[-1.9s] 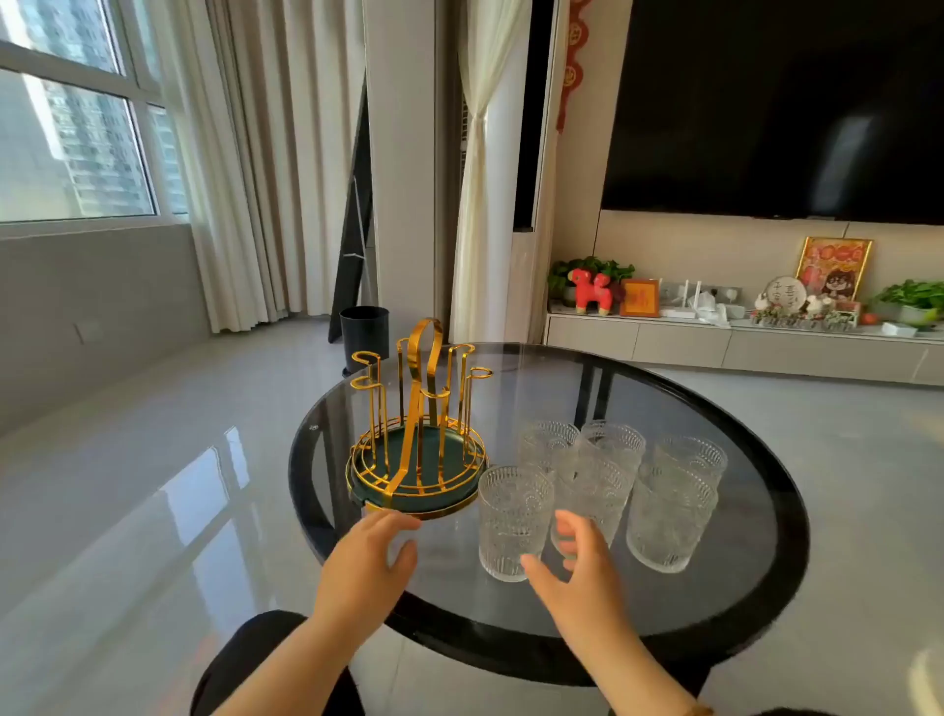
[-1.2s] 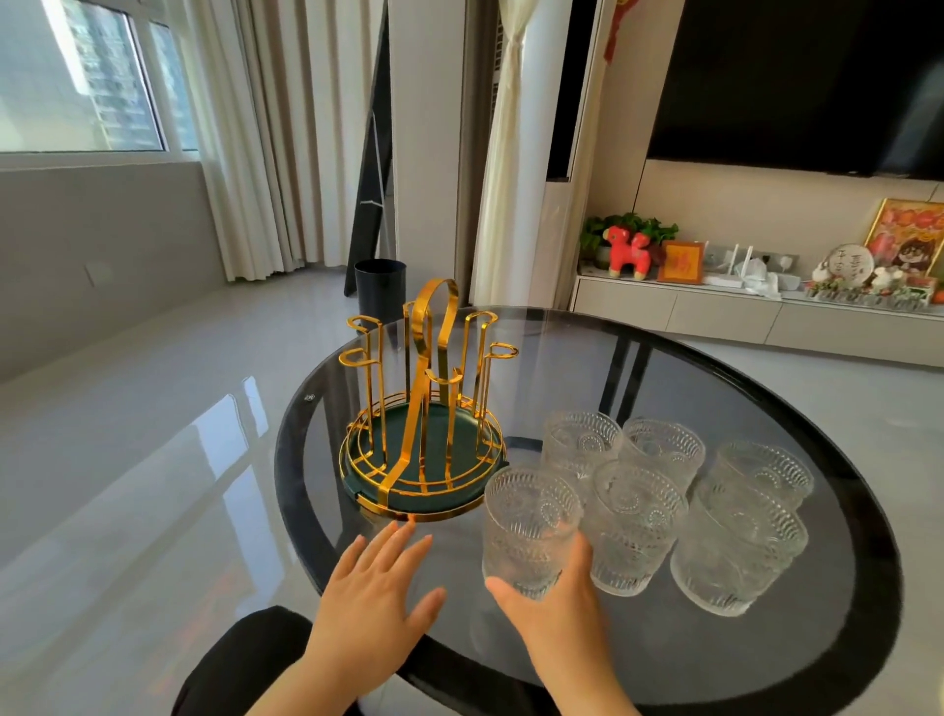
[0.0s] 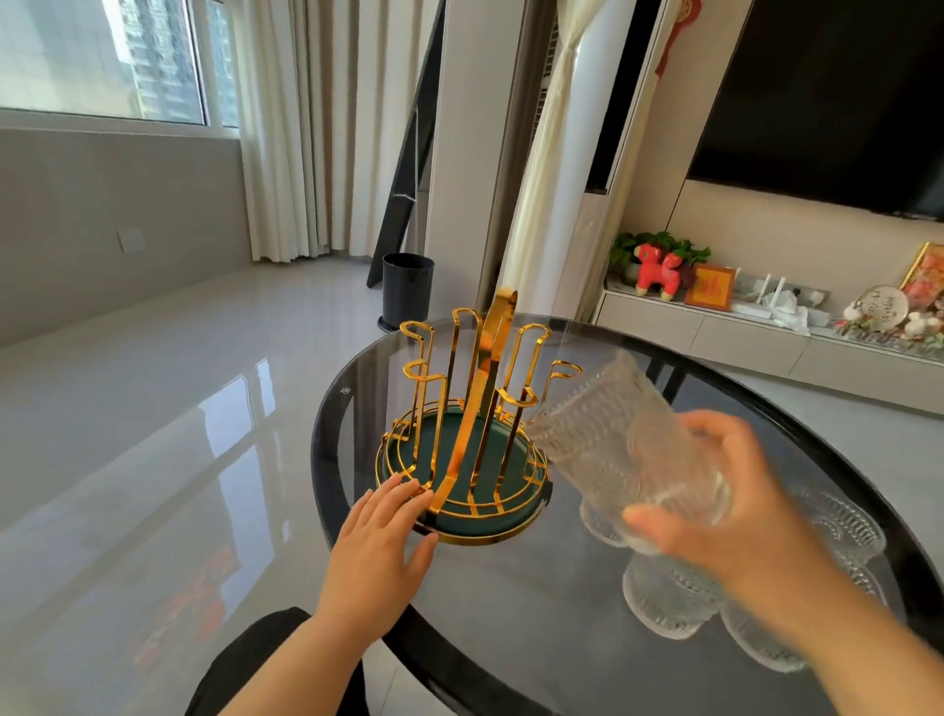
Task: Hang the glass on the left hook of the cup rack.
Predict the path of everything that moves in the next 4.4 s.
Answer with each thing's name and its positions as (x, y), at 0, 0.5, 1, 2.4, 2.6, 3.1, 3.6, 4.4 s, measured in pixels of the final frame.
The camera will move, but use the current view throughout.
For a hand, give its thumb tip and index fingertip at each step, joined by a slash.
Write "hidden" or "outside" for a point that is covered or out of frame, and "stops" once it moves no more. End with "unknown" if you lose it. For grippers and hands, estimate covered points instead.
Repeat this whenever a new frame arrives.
clear ribbed glass: (627, 450) (554, 368) (512, 419) (507, 436) stops
clear ribbed glass: (674, 588) (674, 588) (674, 588) (674, 588) (674, 588) (676, 550) (658, 546) (651, 361)
left hand: (441, 521)/(436, 470) (444, 516)/(437, 459) (442, 519)/(435, 461) (538, 619)/(539, 565) (537, 620)/(538, 570) (541, 622)/(538, 571) (538, 620)/(538, 571) (470, 509)/(448, 456)
right hand: (635, 540)/(656, 426) (550, 382)/(547, 285) (494, 422)/(495, 341) (657, 637)/(714, 592) (647, 637)/(718, 595) (618, 565)/(709, 548) (617, 598)/(692, 534) (688, 378)/(626, 297)

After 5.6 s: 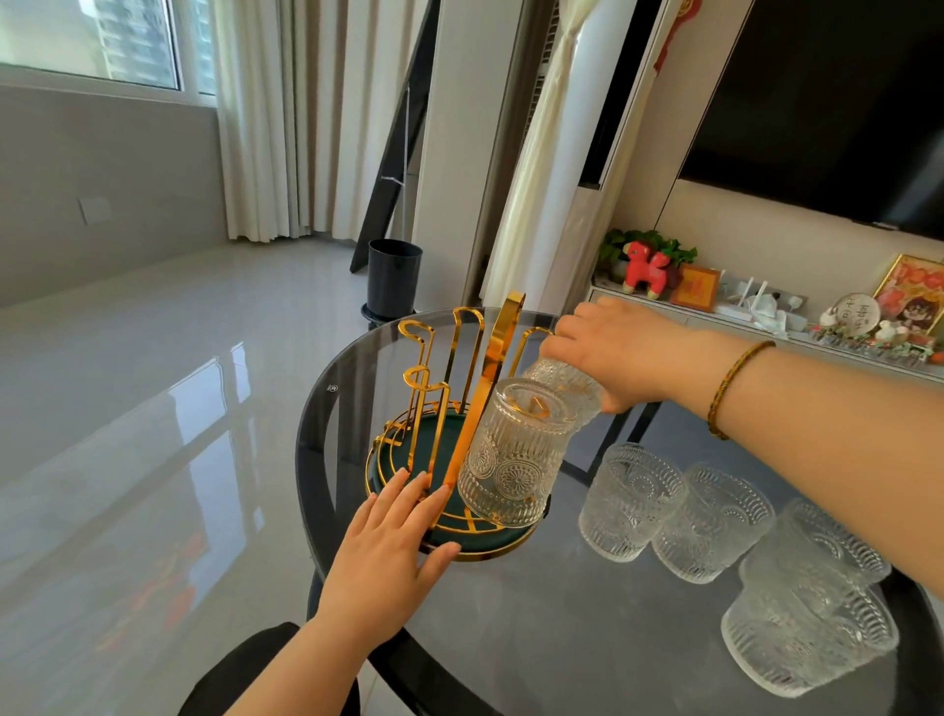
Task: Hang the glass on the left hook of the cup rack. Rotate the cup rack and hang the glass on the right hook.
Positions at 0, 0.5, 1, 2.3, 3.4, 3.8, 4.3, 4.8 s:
clear ribbed glass: (568, 391) (562, 392) (565, 414) (582, 415) stops
clear ribbed glass: (630, 502) (630, 502) (630, 502) (630, 502) (632, 514) (631, 515) (710, 476) (635, 356)
left hand: (455, 554)/(449, 462) (456, 555)/(447, 462) (442, 537)/(443, 459) (534, 638)/(535, 577) (428, 484)/(437, 446) (428, 406)/(418, 343) (417, 412)/(443, 358) (381, 499)/(390, 465)
right hand: (590, 401)/(535, 343) (560, 432)/(534, 352) (554, 411)/(534, 350) (590, 559)/(642, 517) (583, 546)/(653, 507) (585, 552)/(641, 510) (678, 513)/(743, 461) (689, 392)/(662, 254)

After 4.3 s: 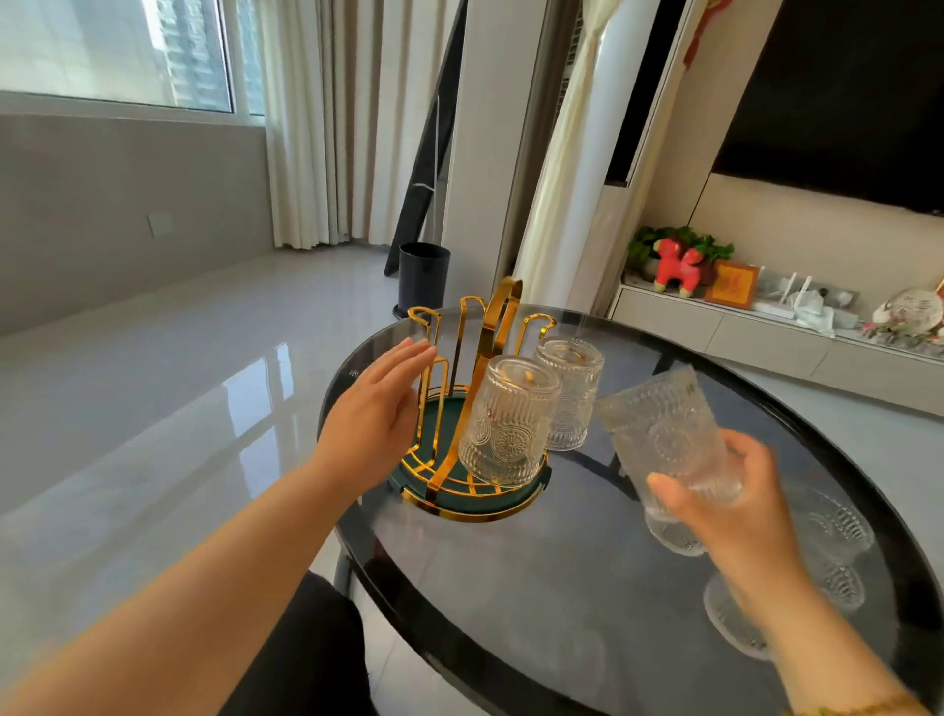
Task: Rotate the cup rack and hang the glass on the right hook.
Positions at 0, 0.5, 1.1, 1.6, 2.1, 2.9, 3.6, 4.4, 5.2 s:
gold cup rack with green tray: (475, 413) (475, 413) (475, 413) (475, 413) (475, 413) (469, 420) (517, 442) (514, 435) (454, 393)
clear ribbed glass: (510, 421) (510, 421) (510, 421) (510, 421) (510, 421) (509, 422) (451, 416) hidden (464, 323)
clear ribbed glass: (566, 393) (566, 393) (566, 393) (566, 393) (566, 393) (563, 393) (519, 462) (461, 431) (406, 349)
clear ribbed glass: (670, 440) (564, 317) (428, 329) (419, 394) (416, 397) (421, 414) (468, 348) (498, 359) (520, 344)
left hand: (409, 382)/(432, 335) (386, 465)/(396, 437) (383, 466)/(396, 434) (382, 467)/(390, 431) (380, 465)/(388, 430) (514, 296)/(494, 296) (537, 311)/(547, 309) (584, 289)/(532, 327) (477, 271)/(487, 256)
right hand: (642, 474)/(703, 427) (580, 335)/(595, 232) (400, 310)/(423, 238) (385, 382)/(408, 313) (386, 381)/(411, 318) (571, 376)/(576, 348) (583, 320)/(579, 304) (576, 335)/(558, 330) (619, 458)/(595, 434)

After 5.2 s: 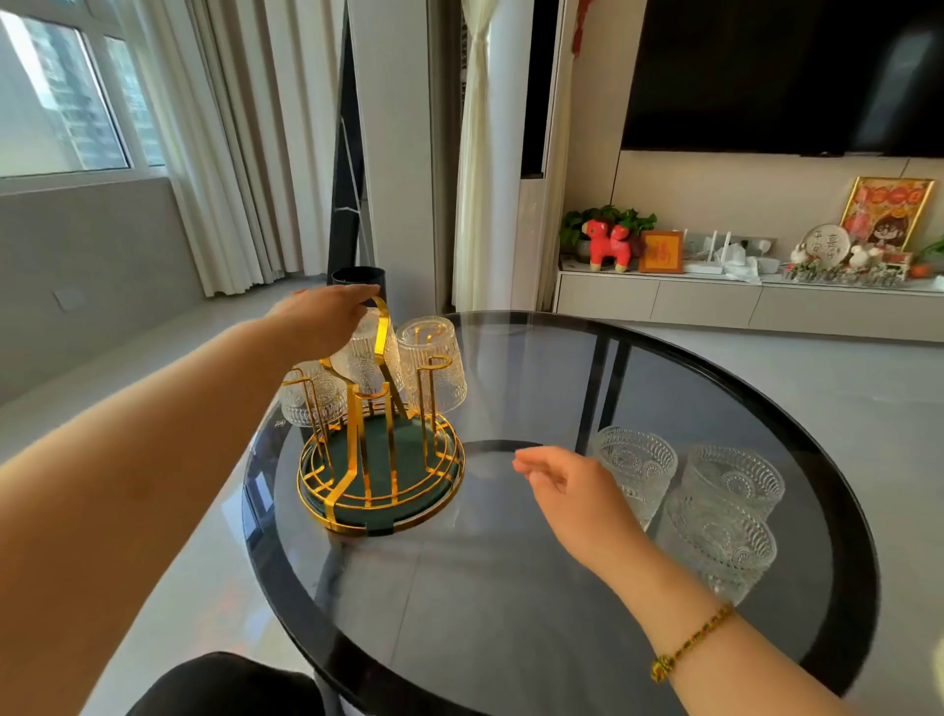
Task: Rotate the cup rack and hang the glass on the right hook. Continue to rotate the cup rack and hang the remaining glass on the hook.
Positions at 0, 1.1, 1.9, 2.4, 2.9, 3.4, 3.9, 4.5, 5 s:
gold cup rack with green tray: (376, 425) (361, 443) stops
clear ribbed glass: (313, 393) (295, 378) stops
clear ribbed glass: (714, 549) (714, 549) (704, 561) (567, 471) (509, 428) (477, 353) (411, 378) (414, 421) (416, 422)
left hand: (363, 302)/(375, 283) (495, 585)/(501, 540) (371, 505)/(386, 487) (340, 345)/(320, 314) (317, 353)/(310, 318) (299, 400)/(301, 368) (290, 402)/(299, 377) (293, 404)/(303, 379) (282, 410)/(295, 377)
right hand: (532, 464)/(508, 444) (651, 609)/(753, 546) (661, 602)/(710, 540) (576, 502)/(598, 459) (519, 421)/(545, 363) (465, 323)/(493, 266) (399, 353)/(429, 297) (397, 403)/(425, 343) (400, 402)/(432, 340)

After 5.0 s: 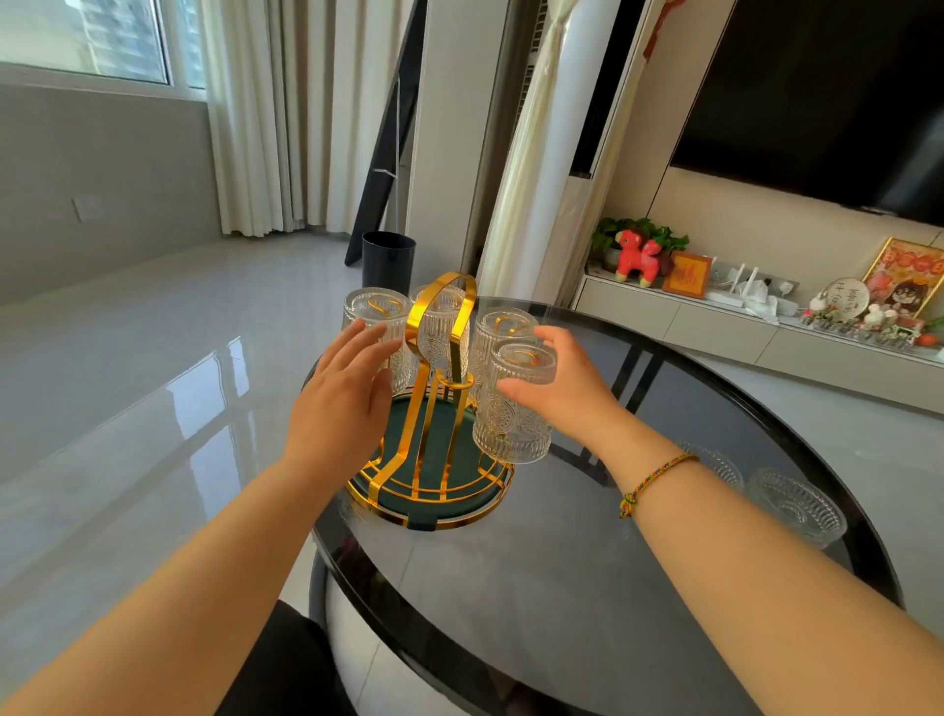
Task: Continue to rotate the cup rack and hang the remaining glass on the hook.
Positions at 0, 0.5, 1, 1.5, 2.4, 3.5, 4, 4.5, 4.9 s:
clear ribbed glass: (516, 400) (545, 402) stops
clear ribbed glass: (705, 475) (705, 475) (705, 475) (687, 487) (671, 511) (507, 363) (474, 414) (471, 422) (475, 426)
left hand: (383, 364)/(395, 334) (451, 525)/(474, 489) (513, 563)/(517, 523) (511, 561)/(516, 521) (405, 522)/(366, 462) (410, 519)/(395, 453) (411, 519)/(394, 454) (413, 520)/(396, 455) (452, 560)/(448, 505)
right hand: (495, 377)/(528, 322) (631, 487)/(677, 436) (643, 542)/(701, 513) (633, 504)/(712, 480) (668, 500)/(698, 443) (487, 333)/(518, 268) (445, 398)/(474, 326) (446, 396)/(473, 339) (577, 452)/(580, 417)

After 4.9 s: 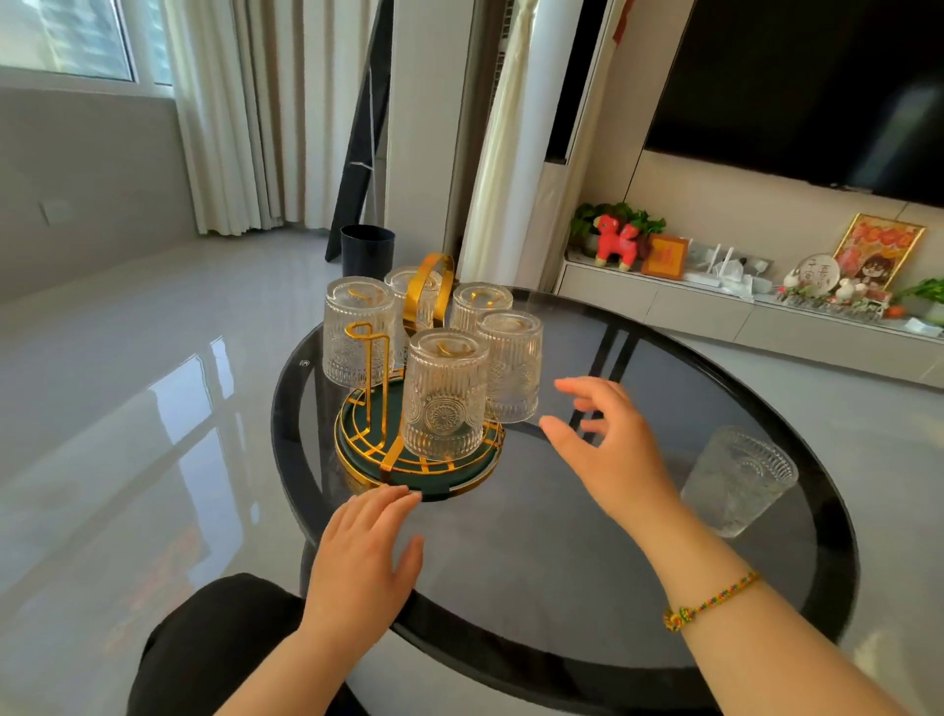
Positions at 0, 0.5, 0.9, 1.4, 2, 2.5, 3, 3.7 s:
clear ribbed glass: (736, 481) (736, 481) (741, 481) (724, 481) (683, 418) (509, 343) (360, 302) (349, 343)
left hand: (428, 525)/(423, 474) (515, 540)/(512, 493) (517, 540)/(511, 493) (514, 539)/(511, 493) (398, 524)/(398, 485) (362, 474)/(349, 417) (352, 473)/(346, 418) (351, 471)/(343, 418)
right hand: (539, 413)/(542, 381) (705, 510)/(746, 500) (682, 493)/(780, 475) (681, 503)/(738, 471) (662, 451)/(700, 385) (528, 363)/(548, 258) (339, 300)/(362, 199) (312, 338)/(323, 261)

